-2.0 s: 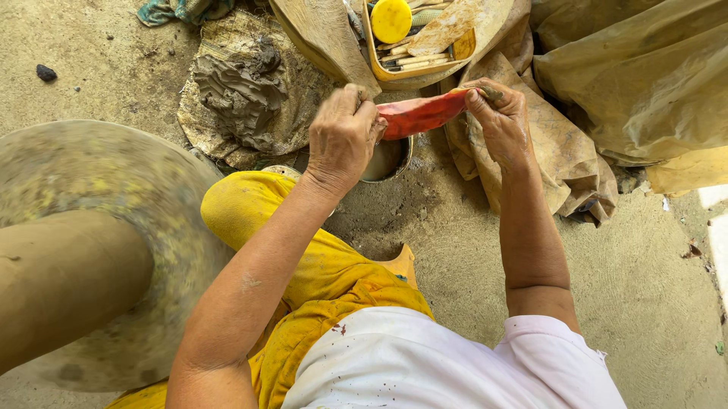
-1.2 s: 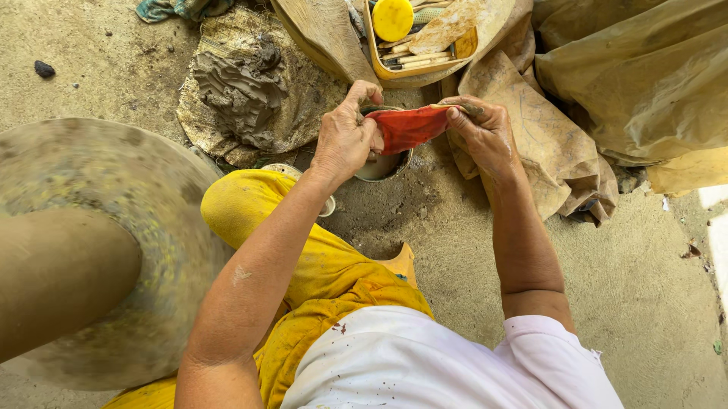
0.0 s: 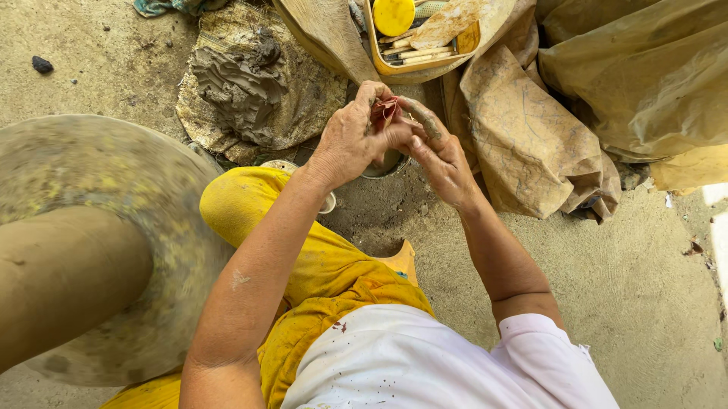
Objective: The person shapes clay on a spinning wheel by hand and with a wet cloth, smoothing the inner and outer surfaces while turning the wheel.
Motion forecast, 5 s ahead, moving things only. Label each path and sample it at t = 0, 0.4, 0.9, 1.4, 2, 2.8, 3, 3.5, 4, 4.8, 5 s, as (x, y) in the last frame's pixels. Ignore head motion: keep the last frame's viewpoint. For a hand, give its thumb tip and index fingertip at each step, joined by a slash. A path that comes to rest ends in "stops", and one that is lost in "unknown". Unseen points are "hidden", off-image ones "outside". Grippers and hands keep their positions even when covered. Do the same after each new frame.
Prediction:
red floral cloth strip: (386, 111) (404, 137) (388, 155) (416, 149) (346, 120) (357, 133) (358, 119) (374, 113) (375, 122) (389, 113) (407, 132)
left hand: (395, 123)/(385, 102) (394, 136)/(409, 107) (369, 142)/(366, 111) (416, 150)/(414, 126) (316, 91)/(314, 93) (307, 109)/(307, 106) (362, 109)/(356, 102) (380, 118)/(371, 105) (381, 125)/(372, 109) (404, 122)/(379, 83) (395, 153)/(384, 109)
right hand: (412, 140)/(405, 103) (387, 151)/(419, 82) (414, 150)/(400, 150) (419, 169)/(439, 86) (408, 164)/(403, 158) (443, 141)/(439, 133) (391, 146)/(391, 130) (373, 138)/(368, 130) (370, 139)/(369, 127) (379, 154)/(405, 121) (391, 136)/(399, 118)

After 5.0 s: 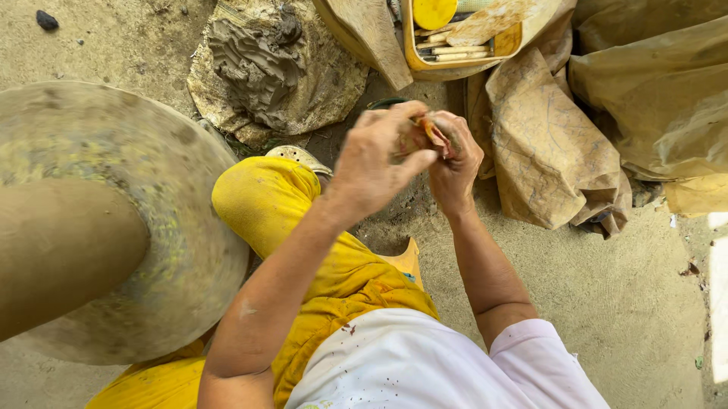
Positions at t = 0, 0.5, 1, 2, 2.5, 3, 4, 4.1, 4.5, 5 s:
red floral cloth strip: (435, 135) (373, 146) (371, 134) (379, 132) (392, 140) (418, 134) (398, 150) (388, 159) (418, 141) (395, 166)
left hand: (421, 158)/(414, 111) (319, 132)/(311, 114) (312, 129)/(302, 110) (346, 158)/(336, 141) (346, 161)/(340, 142) (418, 146)/(419, 119) (396, 153)/(398, 148) (385, 167)/(391, 156) (427, 150)/(424, 136) (397, 163)/(397, 159)
right hand: (416, 137)/(427, 120) (373, 162)/(361, 155) (358, 128)/(358, 133) (387, 124)/(384, 137) (390, 155)/(389, 144) (414, 130)/(441, 121) (388, 179)/(384, 173) (384, 187)/(380, 179) (383, 177)/(384, 154) (385, 190)/(383, 180)

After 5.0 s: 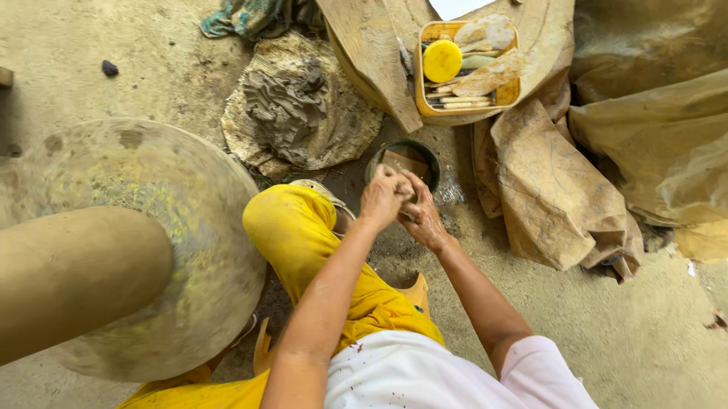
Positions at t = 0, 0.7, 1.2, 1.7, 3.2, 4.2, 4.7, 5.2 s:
red floral cloth strip: (406, 195) (417, 137) (407, 63) (123, 86) outside outside outside outside
round pottery wheel: (127, 248) (127, 248) (127, 248) (145, 255) (53, 351) (205, 213) (202, 206) (195, 206)
tall wet clay cylinder: (68, 275) (68, 275) (68, 275) (68, 275) (68, 275) (18, 300) (25, 296) (15, 294)
left hand: (408, 193)/(408, 189) (417, 98)/(410, 84) (404, 90)/(382, 41) (152, 307)/(122, 320) outside (159, 299)/(156, 322) (152, 308)/(160, 313) (186, 311)/(199, 320)
right hand: (396, 219)/(394, 209) (399, 202)/(396, 188) (365, 82)/(370, 62) outside unknown

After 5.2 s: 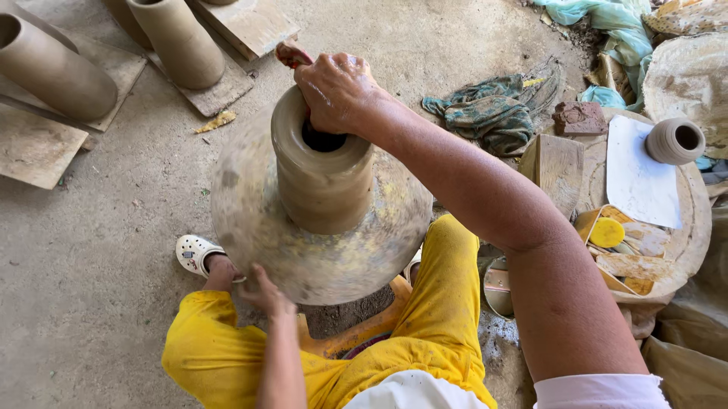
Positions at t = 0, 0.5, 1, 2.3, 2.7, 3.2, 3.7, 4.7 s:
left hand: (271, 271)/(256, 287) (273, 279)/(261, 288) (262, 256)/(239, 271) (341, 288)/(344, 283) (249, 258)/(233, 273) (397, 312)/(387, 301) (365, 307)/(364, 304) (397, 316)/(388, 303)

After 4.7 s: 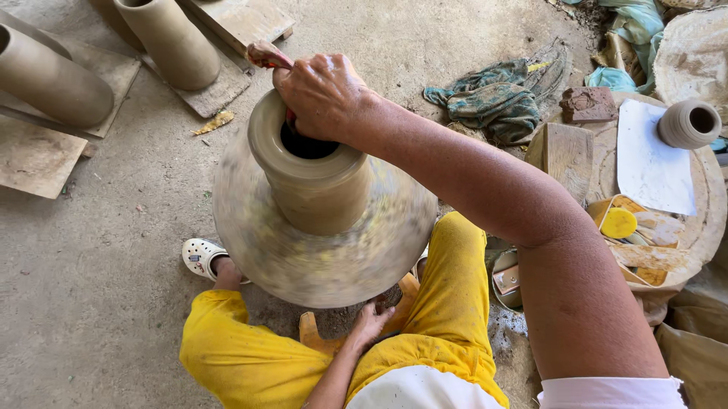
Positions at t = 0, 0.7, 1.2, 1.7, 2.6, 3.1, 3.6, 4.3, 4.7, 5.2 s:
red floral cloth strip: (268, 56) (272, 54) (257, 48) (239, 43) (236, 54) (239, 64) (265, 57) (273, 51) stops
tall wet clay cylinder: (315, 178) (322, 176) (314, 168) (294, 169) (297, 175) (305, 178) (311, 182) stops
left hand: (397, 308)/(388, 295) (370, 308)/(370, 308) (262, 263)/(252, 270) (354, 276)/(346, 278) (253, 201)/(270, 179) (236, 224)/(202, 237) (349, 285)/(357, 289) (386, 304)/(378, 298) (386, 307)/(378, 299) (391, 315)/(379, 302)
right hand: (298, 101)/(302, 86) (302, 103)/(304, 81) (292, 91)/(292, 71) (269, 86)/(269, 67) (273, 98)/(272, 80) (278, 107)/(277, 87) (294, 105)/(297, 89) (301, 94)/(304, 77) (299, 92)/(303, 73) (297, 93)/(304, 83)

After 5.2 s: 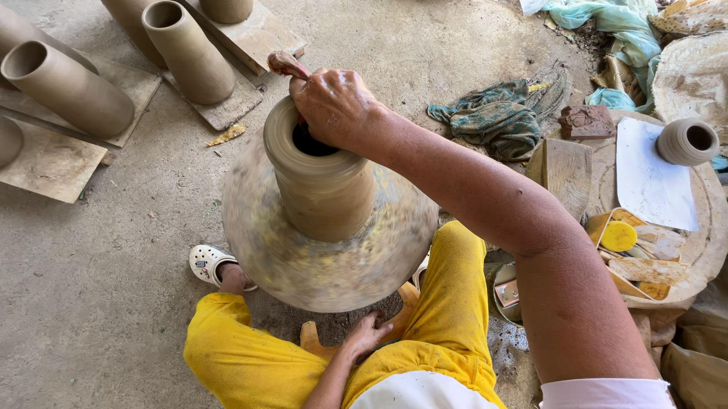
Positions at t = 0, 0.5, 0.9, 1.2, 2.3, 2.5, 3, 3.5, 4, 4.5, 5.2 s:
red floral cloth strip: (288, 66) (298, 64) (300, 54) (296, 57) (295, 62) (299, 57) (291, 54) (293, 57) (298, 55) (292, 50) (293, 57)
left hand: (394, 326)/(383, 312) (255, 254)/(224, 258) (259, 279)/(251, 291) (266, 281)/(256, 287) (400, 311)/(393, 302) (398, 313)/(391, 305) (395, 315)/(389, 307) (395, 318)/(386, 305) (280, 243)/(265, 237) (388, 304)/(386, 307) (400, 312)/(393, 303)
right hand: (313, 104)/(319, 95) (318, 101)/(325, 94) (315, 95)/(324, 86) (314, 92)/(321, 83) (311, 97)/(320, 90) (313, 95)/(320, 86) (310, 91)/(316, 82) (308, 96)/(317, 87) (315, 96)/(320, 81) (308, 92)/(312, 76) (312, 98)/(317, 83)

